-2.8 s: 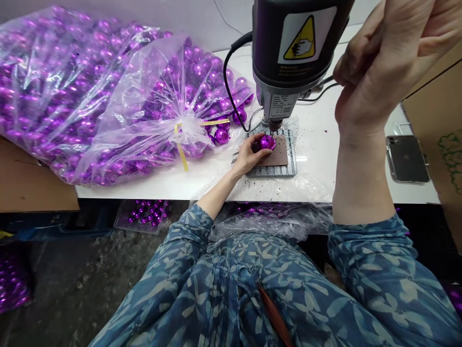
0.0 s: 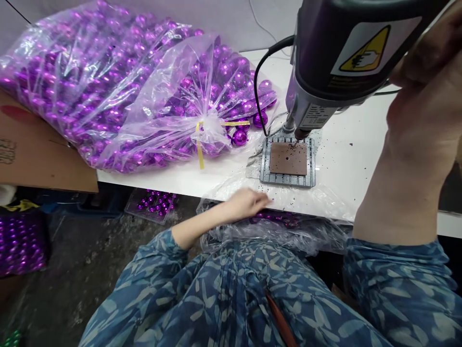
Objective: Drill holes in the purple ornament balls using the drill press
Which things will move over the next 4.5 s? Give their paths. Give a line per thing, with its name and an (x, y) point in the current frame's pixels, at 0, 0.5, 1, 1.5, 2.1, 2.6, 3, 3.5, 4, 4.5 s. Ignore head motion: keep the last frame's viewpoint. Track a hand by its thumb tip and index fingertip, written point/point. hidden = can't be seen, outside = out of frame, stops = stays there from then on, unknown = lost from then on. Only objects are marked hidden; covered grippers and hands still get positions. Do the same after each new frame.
purple ornament ball: (240, 138) (247, 137) (257, 142) (278, 148) (286, 149) (290, 155) stops
drill press lever with red knob: hidden hidden hidden (382, 86) (383, 87) (384, 86) (382, 87) (372, 103) (367, 108) (364, 113)
left hand: (265, 199)/(263, 201) (249, 143)/(250, 131) (252, 136)/(254, 132) (281, 151)/(276, 139) (288, 158)/(284, 140) (291, 165)/(292, 145) stops

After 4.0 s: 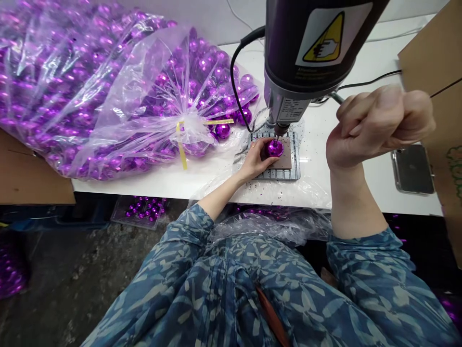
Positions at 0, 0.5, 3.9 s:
right hand: (384, 92)/(366, 129) (357, 120)/(351, 142) unknown

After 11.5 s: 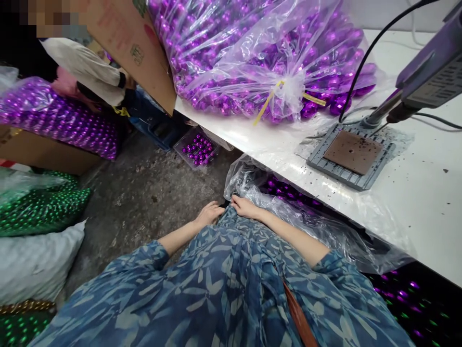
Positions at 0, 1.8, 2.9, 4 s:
white tissue: hidden (355, 205) outside outside
right hand: (225, 208)/(228, 203) (397, 207)/(387, 199) outside outside

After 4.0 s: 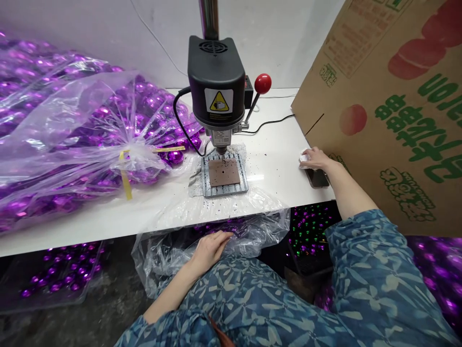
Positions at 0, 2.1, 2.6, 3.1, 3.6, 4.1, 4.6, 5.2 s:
purple ornament ball: (175, 157) (192, 165) (205, 168) (217, 162) (211, 159) (203, 133) (204, 124) hidden
drill press lever with red knob: (256, 97) (256, 97) (260, 82) (261, 75) (259, 81) (258, 76) (258, 73) (259, 70)
white tissue: (305, 159) hidden hidden hidden hidden hidden hidden (297, 151)
left hand: (227, 240)/(234, 237) (176, 155)/(190, 153) (200, 164)/(201, 160) (218, 163)/(213, 157) (212, 159)/(207, 155) (207, 131)/(200, 129) (210, 123)/(205, 120) (184, 166)/(174, 161)
right hand: (298, 158)/(302, 152) (286, 122)/(290, 127) (242, 33)/(255, 62) (251, 35)/(256, 65) (246, 18)/(252, 66) (253, 36)/(252, 70) stops

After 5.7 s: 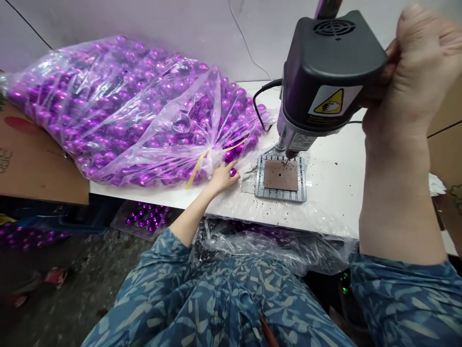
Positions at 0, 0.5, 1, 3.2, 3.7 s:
purple ornament ball: (233, 173) (242, 171) (247, 171) (282, 170) (283, 171)
drill press lever with red knob: (390, 60) (392, 56) (391, 63) (392, 87) (345, 133)
left hand: (235, 170)/(234, 159) (248, 173)/(247, 165) (252, 157)/(255, 158) (288, 178)/(282, 164) (287, 178)/(281, 165)
right hand: (408, 5)/(392, 59) outside/(400, 54) (413, 3)/(389, 60) (432, 9)/(407, 78) (414, 100)/(385, 146)

